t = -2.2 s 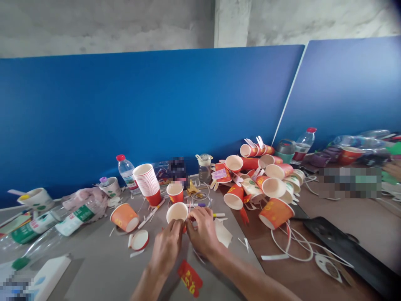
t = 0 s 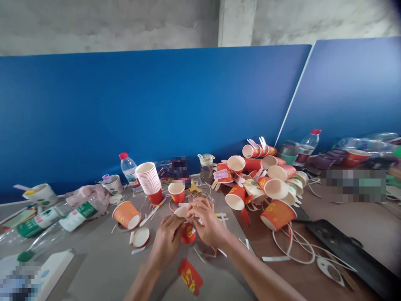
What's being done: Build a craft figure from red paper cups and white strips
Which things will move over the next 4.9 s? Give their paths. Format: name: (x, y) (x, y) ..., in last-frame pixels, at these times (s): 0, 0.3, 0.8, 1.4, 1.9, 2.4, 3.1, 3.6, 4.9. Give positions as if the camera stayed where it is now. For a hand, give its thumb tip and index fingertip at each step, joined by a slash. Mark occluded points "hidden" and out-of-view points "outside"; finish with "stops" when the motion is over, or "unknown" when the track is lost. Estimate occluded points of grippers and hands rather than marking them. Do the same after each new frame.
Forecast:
red paper cup with white paper ears: (187, 227) (187, 228) (188, 231) (188, 234) (187, 234) (188, 227) (173, 209) hidden (187, 233)
white and pink paper ears: hidden hidden hidden hidden hidden hidden (187, 221) (186, 214) (193, 206)
left hand: (180, 221)/(189, 226) (180, 221)/(190, 224) (180, 221)/(190, 227) (182, 221)/(189, 228) (179, 224)/(190, 228) (182, 218)/(186, 227) (159, 202)/(159, 222) unknown
right hand: (192, 218)/(185, 220) (191, 218)/(185, 223) (192, 219)/(186, 225) (191, 222)/(190, 226) (188, 221)/(181, 221) (191, 218)/(187, 200) (209, 198)/(207, 196) (190, 227)/(179, 222) (189, 210)/(193, 210)

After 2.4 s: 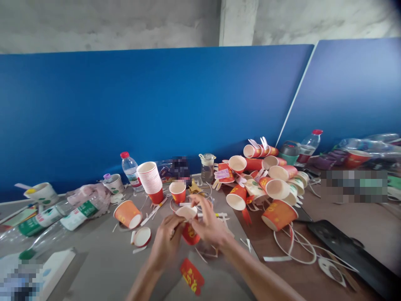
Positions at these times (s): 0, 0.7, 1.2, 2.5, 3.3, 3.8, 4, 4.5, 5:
red paper cup with white paper ears: (189, 227) (174, 209) hidden (189, 233) stops
white and pink paper ears: hidden (189, 220) (187, 214) (194, 206) (189, 212) stops
left hand: (183, 218)/(187, 227) (161, 202)/(160, 222) unknown
right hand: (191, 218)/(188, 200) (210, 198)/(208, 196) (191, 226)/(180, 222) (190, 210)/(194, 210) (187, 214)/(196, 218) (185, 213)/(194, 219) (186, 215)/(191, 220) (189, 219)/(188, 226) (190, 219)/(189, 227)

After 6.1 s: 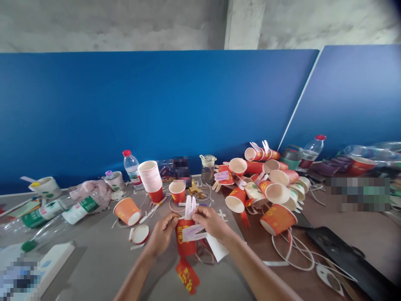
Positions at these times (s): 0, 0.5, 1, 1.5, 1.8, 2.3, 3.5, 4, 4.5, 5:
white and pink paper ears: (190, 207) (191, 208) (193, 211) (195, 210) (196, 210) (198, 209) (193, 210) (191, 211) (186, 211) (185, 211)
left hand: (183, 213)/(179, 227) (184, 215)/(179, 227) (185, 217)/(179, 228) (180, 214)/(185, 227) (179, 215)/(184, 223) (184, 220)/(183, 229) (189, 222)/(185, 231) (189, 223)/(184, 229) (190, 222)/(183, 230) (188, 218)/(179, 231)
right hand: (185, 217)/(195, 221) (185, 214)/(193, 218) (183, 217)/(193, 221) (186, 219)/(191, 219) (190, 219)/(192, 218) (188, 217)/(195, 218) (183, 216)/(190, 221) (186, 216)/(191, 221) (184, 220)/(184, 224) (190, 222)/(188, 226)

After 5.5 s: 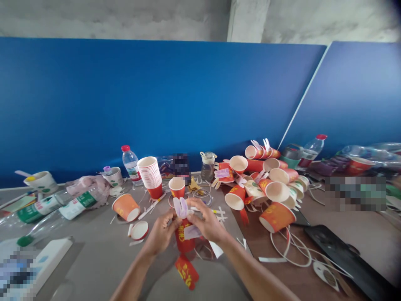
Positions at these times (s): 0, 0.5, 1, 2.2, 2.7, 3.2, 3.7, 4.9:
red paper cup with white paper ears: (185, 235) (185, 239) (183, 238) (187, 239) (187, 242) (187, 243) (184, 241) (181, 222)
white and pink paper ears: (180, 208) (185, 210) (184, 212) (187, 211) (186, 211) (186, 212) (182, 210) (169, 199)
right hand: (184, 216)/(182, 210) (187, 214)/(191, 218) (188, 215)/(190, 222) (186, 217)/(188, 225) (186, 217)/(195, 223) (187, 217)/(191, 223) (185, 216)/(187, 222) (203, 194)/(203, 193)

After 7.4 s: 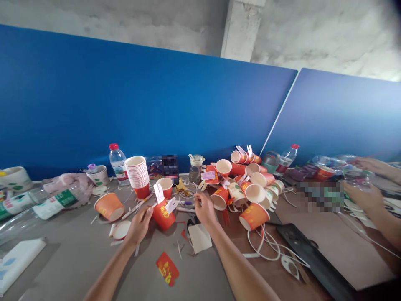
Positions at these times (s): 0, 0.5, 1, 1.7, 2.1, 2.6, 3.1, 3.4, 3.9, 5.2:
red paper cup with white paper ears: (164, 215) (160, 232) (159, 233) (156, 226) stops
white and pink paper ears: (159, 193) (172, 207) (172, 208) (164, 201) stops
red and gold paper cutout with white back: (167, 268) (167, 268) (167, 268) (165, 267) (171, 262) (170, 208) (159, 215) (161, 215) (190, 201) (181, 201)
left hand: (155, 203)/(151, 217) (156, 205)/(157, 214) (149, 203)/(151, 208) (149, 203)/(149, 206) (148, 202)/(149, 206) (145, 203)/(151, 210) (155, 205)/(156, 211) (155, 205)/(156, 212) (146, 201)/(148, 205) (159, 185)/(158, 188)
right hand: (195, 199)/(192, 198) (193, 205)/(189, 202) (191, 209)/(185, 205) (159, 279)/(163, 265) (172, 263)/(168, 259) (184, 211)/(177, 216) (179, 223)/(169, 222) (172, 216)/(168, 216) (187, 201)/(188, 204) (183, 204)/(177, 202)

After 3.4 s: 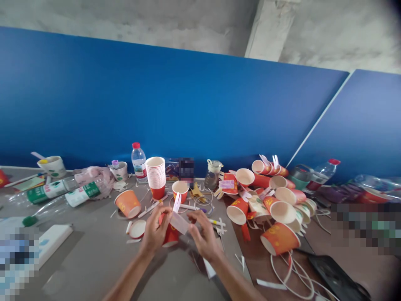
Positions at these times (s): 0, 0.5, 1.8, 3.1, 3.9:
red and gold paper cutout with white back: (179, 222) (207, 209) (196, 208) (176, 284) (176, 284)
red paper cup: (181, 190) (181, 190) (179, 188) (167, 157) (158, 186)
left hand: (171, 209)/(171, 216) (163, 204)/(163, 207) (175, 188)/(173, 191) (153, 195)/(130, 199) (157, 191)/(152, 197)
right hand: (187, 223)/(183, 222) (203, 208)/(203, 211) (197, 211)/(192, 208) (178, 212)/(181, 222) (171, 248)/(174, 238)

